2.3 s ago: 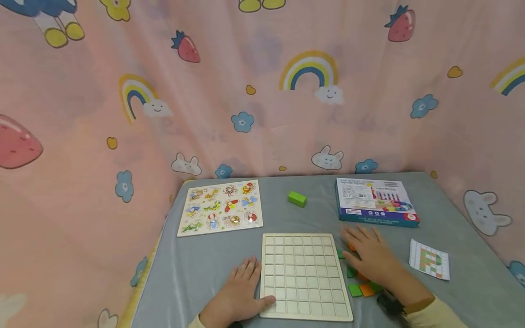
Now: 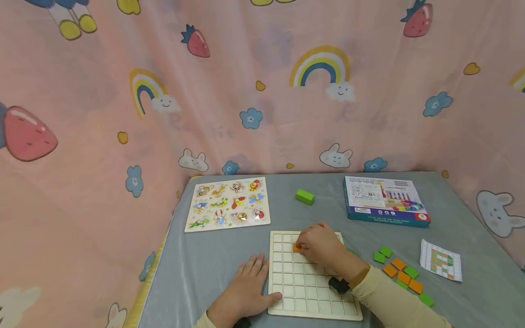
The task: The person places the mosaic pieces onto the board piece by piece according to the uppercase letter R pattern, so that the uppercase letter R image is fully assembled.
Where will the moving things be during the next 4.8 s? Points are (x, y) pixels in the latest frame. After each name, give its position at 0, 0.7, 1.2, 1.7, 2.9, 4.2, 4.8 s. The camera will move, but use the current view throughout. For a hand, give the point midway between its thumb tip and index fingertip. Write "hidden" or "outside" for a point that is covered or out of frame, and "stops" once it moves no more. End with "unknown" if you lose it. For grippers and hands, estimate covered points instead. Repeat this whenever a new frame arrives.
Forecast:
light green square tile: (386, 251) (387, 250) (388, 250) (384, 248) (305, 247) stops
right hand: (306, 248) (372, 245) (389, 253) (387, 251) (313, 250) (357, 249) (382, 257)

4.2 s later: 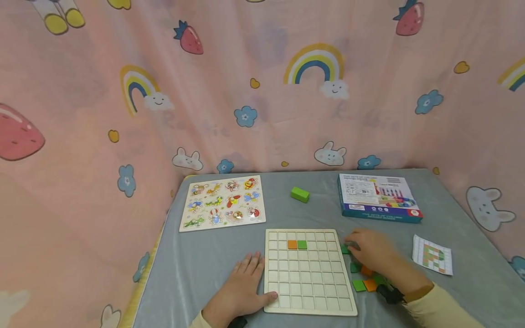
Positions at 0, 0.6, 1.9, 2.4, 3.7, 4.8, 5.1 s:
dark green quarter-circle tile: (345, 250) (345, 250) (323, 243) stops
orange square tile: (392, 260) (392, 260) (392, 260) (392, 260) hidden (345, 242) (317, 245)
right hand: (351, 246) (376, 254) (327, 248) (327, 250) (387, 256) (346, 245) (321, 246)

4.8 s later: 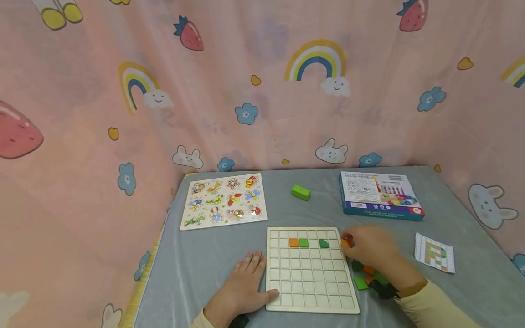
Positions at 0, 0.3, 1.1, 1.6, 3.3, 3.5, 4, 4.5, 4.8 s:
orange square tile: (347, 241) (319, 243) (313, 243) stops
light green square tile: (408, 266) (408, 266) (408, 266) (408, 266) (396, 255) (365, 247) (300, 254) (295, 253) (294, 252)
right hand: (348, 243) (323, 244) (316, 244) (320, 239) (394, 258) (366, 248) (306, 255) (302, 256) (300, 256)

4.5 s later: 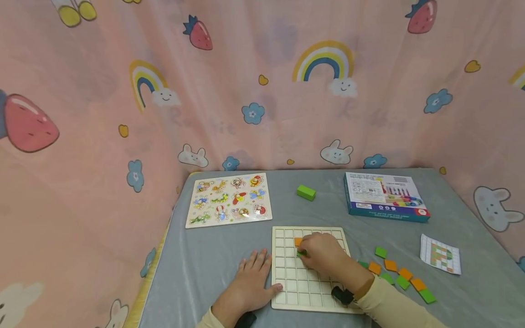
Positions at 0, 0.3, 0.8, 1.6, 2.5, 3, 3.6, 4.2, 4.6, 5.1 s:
orange square tile: (390, 265) (390, 265) (390, 265) (391, 266) (362, 255) (311, 257) (301, 262) stops
right hand: (307, 256) (306, 256) (326, 241) (391, 267) (364, 259) (317, 261) (309, 266) (315, 263) (359, 252) (389, 257)

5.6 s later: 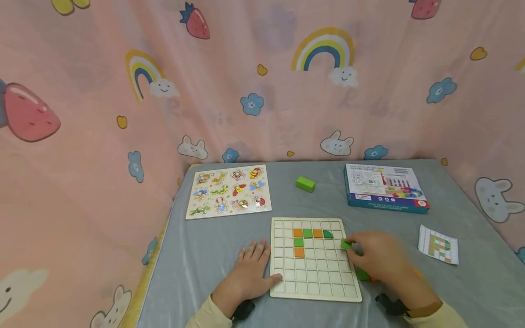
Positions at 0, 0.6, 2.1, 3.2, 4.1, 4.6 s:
light green square tile: (346, 244) (314, 252) stops
orange square tile: (372, 259) (372, 259) (372, 259) (370, 256) (329, 253) (322, 253)
right hand: (352, 247) (322, 255) (377, 255) (374, 258) (336, 258) (329, 259)

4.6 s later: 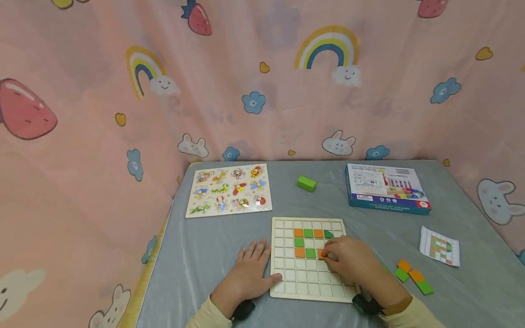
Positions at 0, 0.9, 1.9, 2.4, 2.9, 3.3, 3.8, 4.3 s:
dark green quarter-circle tile: (361, 257) (361, 257) (361, 257) (363, 256) (350, 251) (334, 253) stops
right hand: (330, 260) (332, 260) (372, 261) (363, 258) (348, 253) (333, 258) (335, 238) (367, 245)

